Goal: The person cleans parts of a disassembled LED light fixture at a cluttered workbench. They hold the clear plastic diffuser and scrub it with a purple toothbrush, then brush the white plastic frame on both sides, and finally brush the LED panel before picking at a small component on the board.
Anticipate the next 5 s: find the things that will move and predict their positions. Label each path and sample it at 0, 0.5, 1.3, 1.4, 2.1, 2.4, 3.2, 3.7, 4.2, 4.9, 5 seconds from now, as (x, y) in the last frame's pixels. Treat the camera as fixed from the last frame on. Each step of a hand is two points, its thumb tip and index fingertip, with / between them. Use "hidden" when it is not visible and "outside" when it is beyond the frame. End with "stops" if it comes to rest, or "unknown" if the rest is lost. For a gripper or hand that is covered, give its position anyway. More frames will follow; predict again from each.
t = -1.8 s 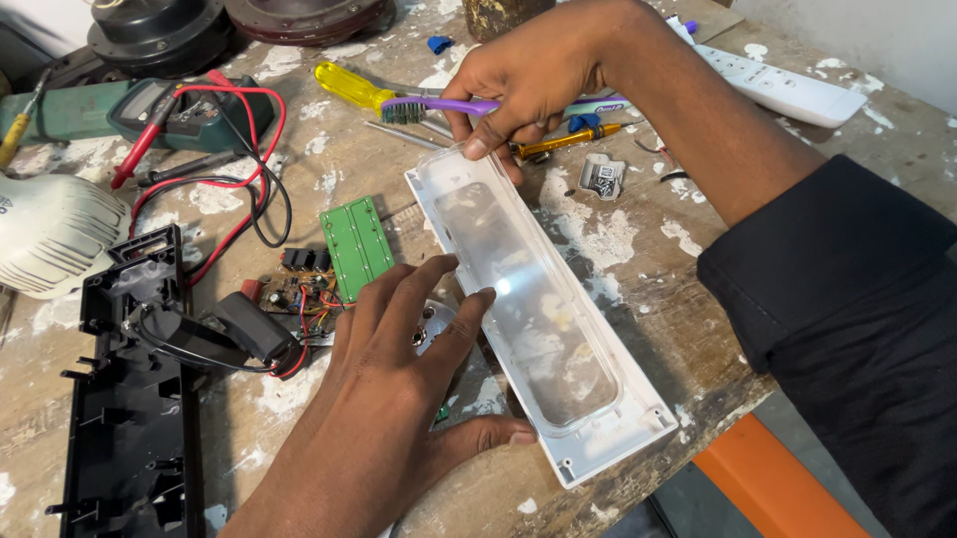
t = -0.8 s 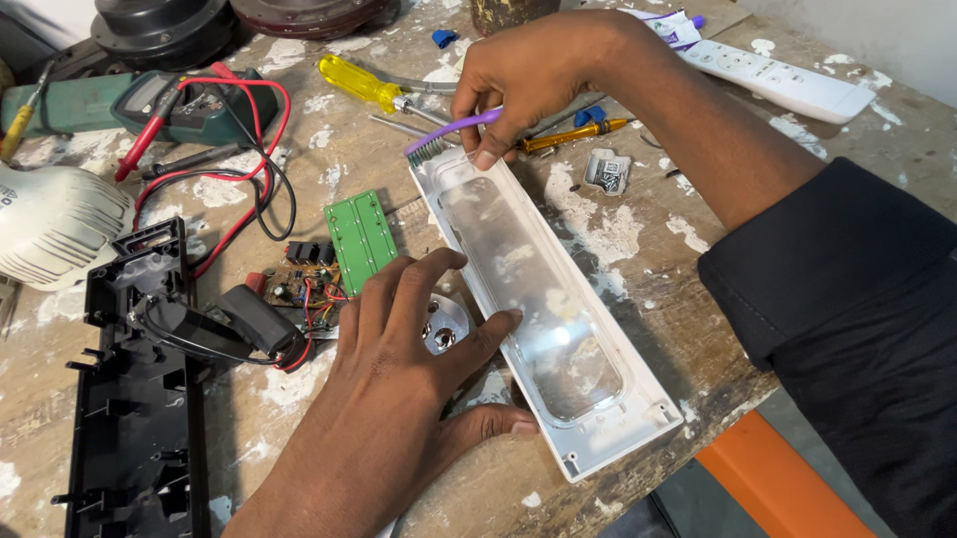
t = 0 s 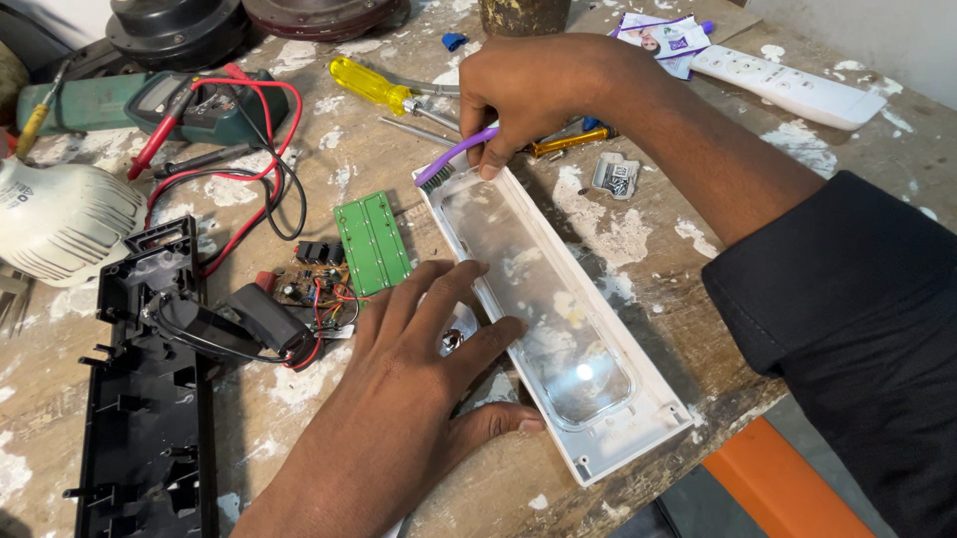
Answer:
purple toothbrush: (499, 129) (496, 129) (490, 131) (490, 130) (490, 128) (492, 125) (493, 140) (491, 141) (487, 148) (489, 122) (482, 97)
clear plastic diffuser: (537, 302) (536, 302) (537, 301) (537, 301) (538, 299) (539, 299) (538, 300) (537, 301) (535, 302) (539, 293) (541, 282)
left hand: (528, 430)/(516, 333) (530, 425)/(516, 330) (535, 422)/(515, 331) (534, 421)/(514, 330) (530, 417)/(513, 330) (526, 414)/(513, 333) (527, 411)/(513, 331) (524, 409)/(509, 323) (523, 409)/(500, 302) (519, 408)/(471, 274) (537, 413)/(473, 247)
right hand: (489, 175)/(477, 156) (491, 174)/(474, 147) (477, 176)/(468, 146) (476, 177)/(465, 139) (479, 180)/(467, 136) (480, 179)/(468, 132) (484, 183)/(470, 142) (477, 190)/(467, 159) (495, 183)/(476, 162) (472, 171)/(480, 159) (457, 141)/(465, 139)

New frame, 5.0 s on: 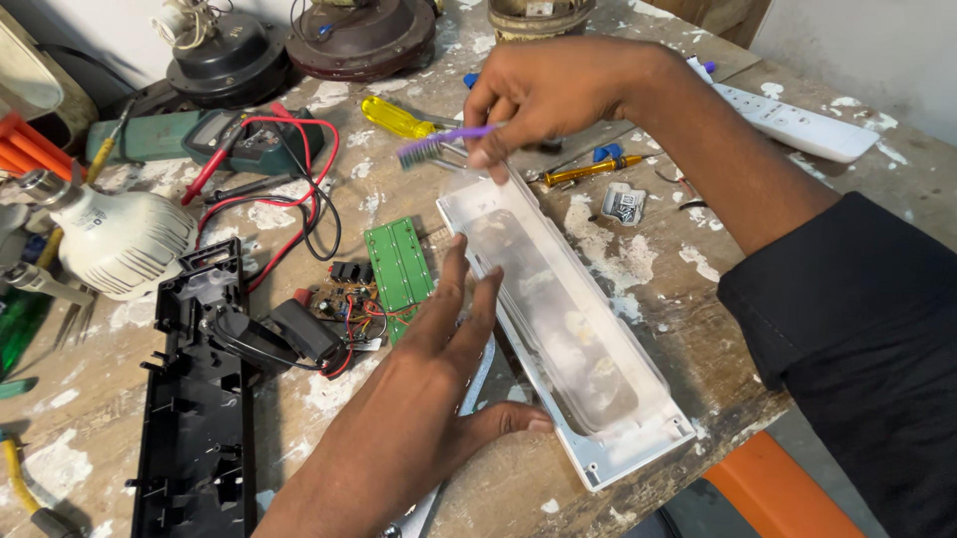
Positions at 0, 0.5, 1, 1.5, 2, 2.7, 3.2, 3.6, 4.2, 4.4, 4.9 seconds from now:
purple toothbrush: (499, 130) (462, 73) (508, 138) (484, 47) (487, 66) (464, 76) (476, 57) (485, 60) (501, 40) (481, 97) (449, 158)
clear plastic diffuser: (553, 302) (389, 241) (398, 243) (393, 244) (386, 248) stops
white plastic frame: (555, 324) (555, 324) (555, 315) (480, 251) (326, 266) (280, 232) (278, 253) (284, 262) (306, 230) (315, 227) (220, 169)
left hand: (549, 428)/(489, 268) (410, 263)/(354, 178) (408, 240)/(366, 203) (428, 206)/(385, 150) (319, 141)/(349, 171) (272, 131)/(265, 75) (292, 148)/(281, 81) (282, 160)/(268, 105) (300, 130)/(301, 95) (298, 126)/(327, 134) (123, 115)/(191, 131)
right hand: (475, 170)/(482, 168) (426, 101)/(440, 105) (492, 180)/(490, 166) (416, 65)/(425, 50) (444, 102)/(469, 82) (384, 186)/(440, 118) (411, 141)/(441, 45) (420, 145)/(433, 97) (432, 124)/(462, 83) (423, 180)/(452, 140) (408, 239)/(449, 193)

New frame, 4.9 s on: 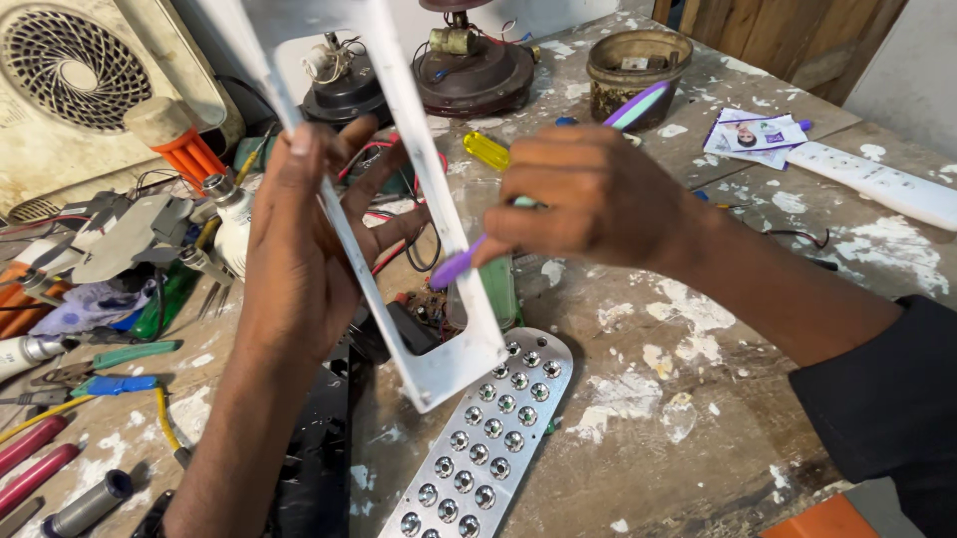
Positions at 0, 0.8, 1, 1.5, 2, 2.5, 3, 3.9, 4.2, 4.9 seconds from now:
purple toothbrush: (538, 191) (575, 154) (582, 150) (581, 164) (584, 163) (578, 139) (559, 145) (558, 156) (579, 140) (571, 172)
white plastic frame: (381, 187) (377, 200) (374, 196) (306, 178) (295, 177) (295, 205) (308, 211) (312, 222) (259, 214) (246, 206)
left hand: (296, 138)/(338, 153) (266, 185)/(328, 168) (261, 185)/(319, 164) (203, 195)/(261, 154) (195, 189)/(244, 151) (249, 207)/(231, 191) (264, 212)/(246, 159) (254, 208)/(248, 157) (173, 199)/(194, 139) (176, 218)/(182, 148)
right hand: (492, 261)/(534, 223) (516, 189)/(516, 183) (508, 183)/(516, 185) (510, 194)/(503, 194) (506, 220)/(510, 183) (520, 171)/(523, 146) (524, 165)/(500, 148) (523, 174)/(499, 163) (539, 157)/(516, 145) (548, 177)/(520, 163)

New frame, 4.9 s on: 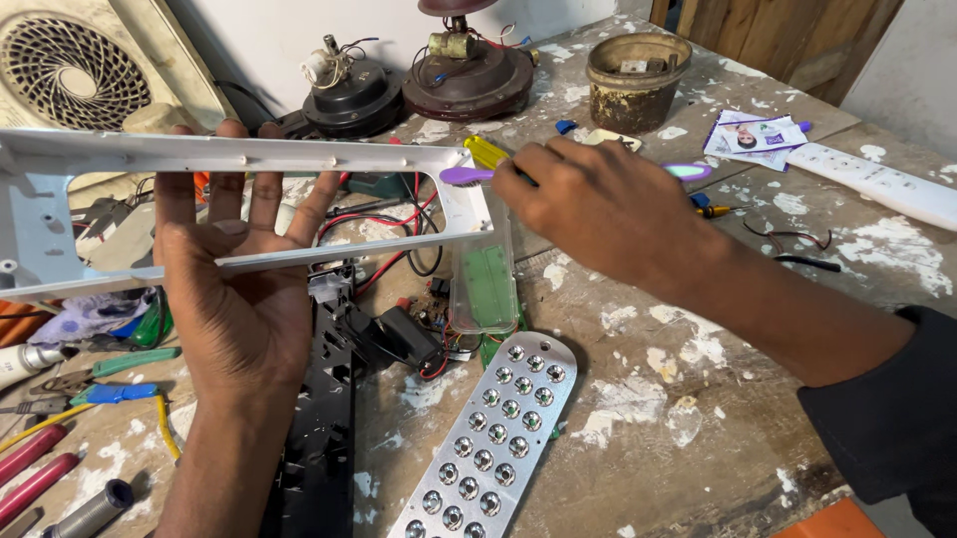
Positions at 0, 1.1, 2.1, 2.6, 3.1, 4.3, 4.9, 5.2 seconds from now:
purple toothbrush: (571, 175) (584, 156) (580, 195) (546, 222) (587, 174) (515, 240) (540, 207) (526, 229)
white plastic frame: (247, 212) (260, 213) (272, 222) (265, 230) (270, 225) (273, 224) (255, 222) (347, 233)
left hand: (177, 224)/(182, 154) (219, 222)/(210, 143) (175, 206)/(227, 161) (163, 208)/(206, 152) (185, 199)/(233, 147) (97, 225)/(229, 171) (61, 238)/(190, 150) (189, 233)/(312, 171)
right hand: (549, 180)/(520, 166) (519, 188)/(531, 168) (533, 251)/(528, 228) (501, 269)/(498, 249) (534, 237)/(538, 213) (469, 272)/(458, 254) (496, 253)/(498, 234) (486, 267)/(474, 251)

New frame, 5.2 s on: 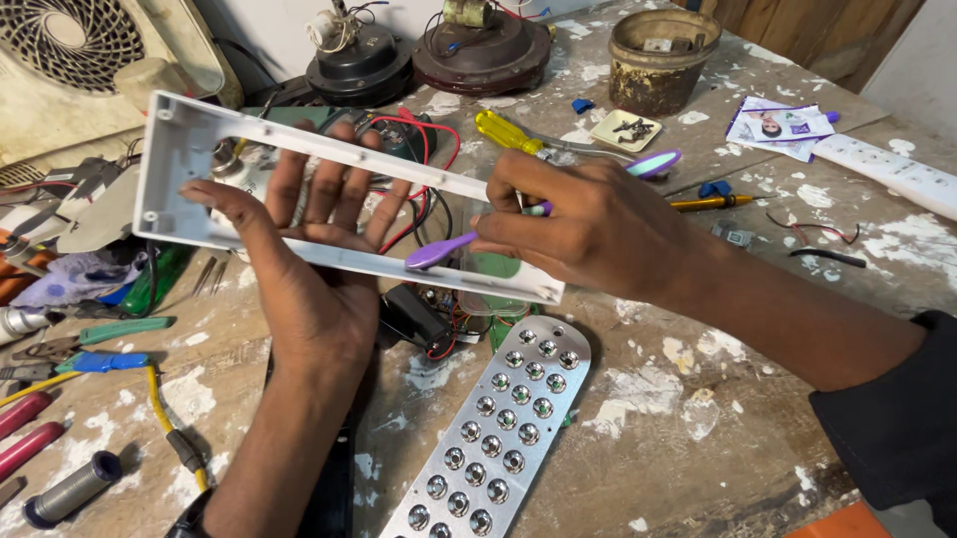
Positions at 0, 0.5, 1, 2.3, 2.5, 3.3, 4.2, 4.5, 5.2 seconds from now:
purple toothbrush: (538, 211) (554, 204) (531, 229) (616, 96) (614, 89) (609, 91) (635, 63) (601, 92) (649, 36)
white plastic frame: (351, 206) (318, 193) (402, 224) (496, 122) (509, 129) (498, 176) (497, 176) (492, 194) (480, 187)
left hand: (186, 196)/(316, 139) (121, 189)/(258, 129) (238, 165)/(373, 147) (434, 179)/(431, 139) (400, 158)/(429, 212) (383, 173)/(406, 232) (380, 176)/(400, 235) (389, 183)/(403, 244) (365, 177)/(384, 238)
right hand: (495, 248)/(483, 231) (514, 259)/(498, 242) (488, 267)/(483, 235) (557, 106)/(558, 70) (556, 126)/(544, 113) (570, 112)/(540, 107) (582, 97)/(569, 83) (560, 115)/(530, 113) (631, 70)/(607, 58)

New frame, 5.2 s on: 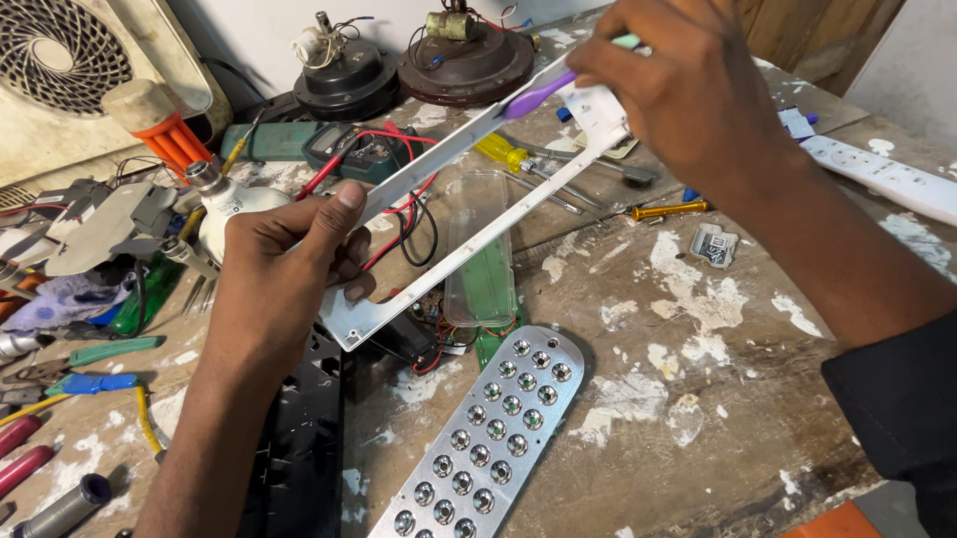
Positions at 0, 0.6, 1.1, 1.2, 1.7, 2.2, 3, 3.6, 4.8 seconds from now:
purple toothbrush: (628, 45) (642, 36) (619, 67) (617, 72) (566, 94) (607, 74) (603, 95) (593, 101) (604, 147)
white plastic frame: (467, 197) (456, 203) (434, 199) (441, 204) (444, 287) (422, 288) (414, 310) (407, 316) (420, 342)
left hand: (351, 191)/(372, 251) (345, 192)/(365, 243) (310, 194)/(336, 230) (323, 195)/(354, 227) (406, 281)/(458, 275) (393, 253)/(402, 301) (392, 269)/(404, 302) (386, 268)/(408, 300) (413, 297)/(440, 285)
right hand: (612, 78)/(587, 67) (624, 71)/(606, 62) (572, 77)/(553, 38) (566, 79)/(553, 41) (525, 112)/(513, 84) (536, 125)/(522, 95) (551, 153)/(538, 134) (541, 149)/(544, 136) (588, 191)/(562, 198)

